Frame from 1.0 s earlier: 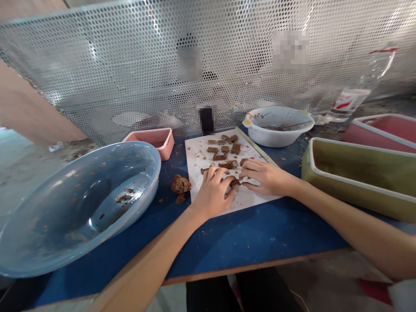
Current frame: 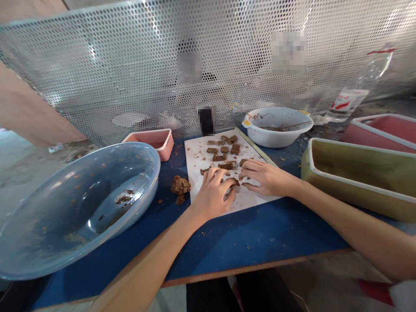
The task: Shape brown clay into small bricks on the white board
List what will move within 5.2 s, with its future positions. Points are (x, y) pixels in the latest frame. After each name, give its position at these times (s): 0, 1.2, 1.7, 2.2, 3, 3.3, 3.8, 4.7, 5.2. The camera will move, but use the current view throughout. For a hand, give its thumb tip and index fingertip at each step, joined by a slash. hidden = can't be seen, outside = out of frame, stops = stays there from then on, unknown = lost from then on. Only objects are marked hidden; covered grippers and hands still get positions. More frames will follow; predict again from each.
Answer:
small brown clay scrap: hidden hidden hidden hidden (216, 181) (213, 179) (207, 174) (200, 180) (195, 185)
left hand: (234, 188)/(236, 185) (231, 190)/(237, 186) (230, 189)/(236, 186) (230, 188)/(235, 188) (216, 181)/(219, 174) (213, 182)/(214, 178) (210, 175)/(208, 178) (224, 181)/(224, 177) (237, 187)/(230, 164)
right hand: (244, 184)/(241, 181) (243, 183)/(239, 181) (242, 184)/(238, 181) (244, 184)/(240, 180) (243, 182)/(239, 178) (243, 181)/(238, 177) (244, 181)/(237, 177) (244, 181)/(235, 175) (240, 190)/(229, 187)

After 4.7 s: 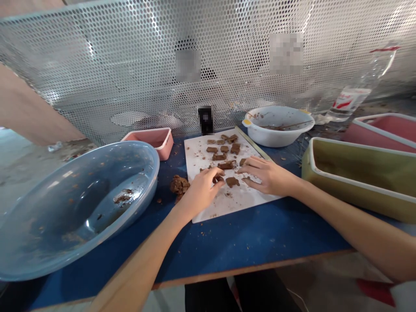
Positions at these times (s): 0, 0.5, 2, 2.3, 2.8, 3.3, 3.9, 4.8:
left hand: (224, 181)/(224, 177) (237, 186)/(230, 163) (223, 191)/(236, 183) (222, 190)/(234, 182) (226, 193)/(240, 185) (231, 195)/(243, 185) (241, 188)/(238, 185) (243, 187)/(240, 186)
right hand: (244, 180)/(235, 175) (240, 190)/(229, 187) (243, 186)/(248, 191) (241, 187)/(240, 189) (245, 180)/(246, 188) (245, 179)/(248, 189) (242, 190)/(238, 186) (242, 188)/(236, 185)

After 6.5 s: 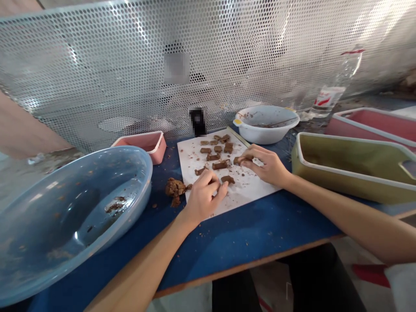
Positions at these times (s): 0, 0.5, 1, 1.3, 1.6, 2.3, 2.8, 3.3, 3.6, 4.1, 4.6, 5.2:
left hand: (226, 184)/(218, 198) (219, 178)/(217, 184) (227, 197)/(241, 194) (267, 245)/(278, 249) (257, 241)/(276, 251) (257, 244)/(268, 259) (258, 242)/(269, 261) (257, 242)/(271, 261) (258, 242)/(270, 261) (257, 241)/(268, 259) stops
right hand: (243, 162)/(243, 164) (240, 166)/(238, 167) (240, 164)/(236, 160) (242, 160)/(242, 166) (240, 163)/(240, 162) (243, 164)/(246, 171) (243, 167)/(240, 169) (241, 171)/(238, 167) (242, 169)/(235, 165) (240, 170)/(237, 170) (240, 171)/(239, 173) (242, 178)/(236, 176)

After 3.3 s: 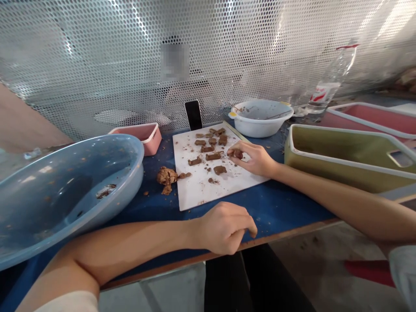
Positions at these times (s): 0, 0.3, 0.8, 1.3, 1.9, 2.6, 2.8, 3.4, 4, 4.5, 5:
right hand: (231, 159)/(229, 155) (233, 157)/(226, 153) (231, 158)/(228, 159) (231, 159)/(229, 162) (232, 165)/(226, 164) (232, 163)/(224, 161) (230, 169)/(230, 167) (230, 169)/(230, 166) (231, 168)/(233, 166) (231, 167)/(233, 171) (231, 171)/(234, 173)

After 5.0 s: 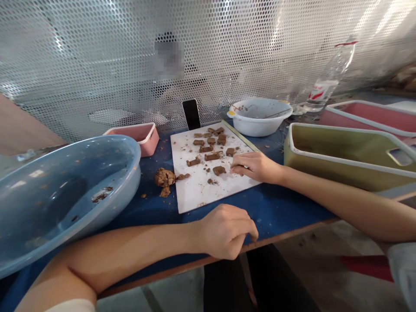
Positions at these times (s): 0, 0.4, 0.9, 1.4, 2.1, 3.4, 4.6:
right hand: (230, 172)/(233, 174) (230, 177)/(222, 176) (230, 174)/(220, 169) (233, 170)/(218, 169) (231, 170)/(239, 174) (230, 170)/(240, 174) (231, 169)/(232, 169)

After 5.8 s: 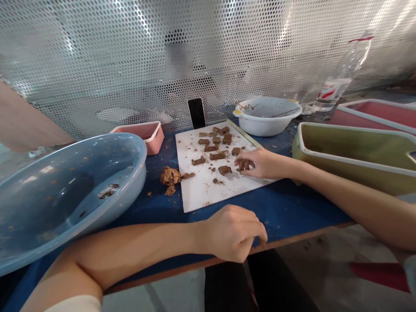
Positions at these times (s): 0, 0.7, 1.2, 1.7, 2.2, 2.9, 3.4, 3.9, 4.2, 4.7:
left hand: (250, 232)/(261, 247) (251, 231)/(262, 248) (240, 211)/(256, 225) (207, 171)/(220, 170) (209, 176)/(221, 179) stops
right hand: (241, 173)/(236, 168) (242, 175)/(238, 171) (243, 173)/(240, 172) (240, 174)/(235, 170) (239, 165)/(234, 161) (239, 149)/(246, 164) (235, 158)/(242, 167) (234, 164)/(231, 162) (235, 164)/(232, 150) (237, 159)/(233, 154)

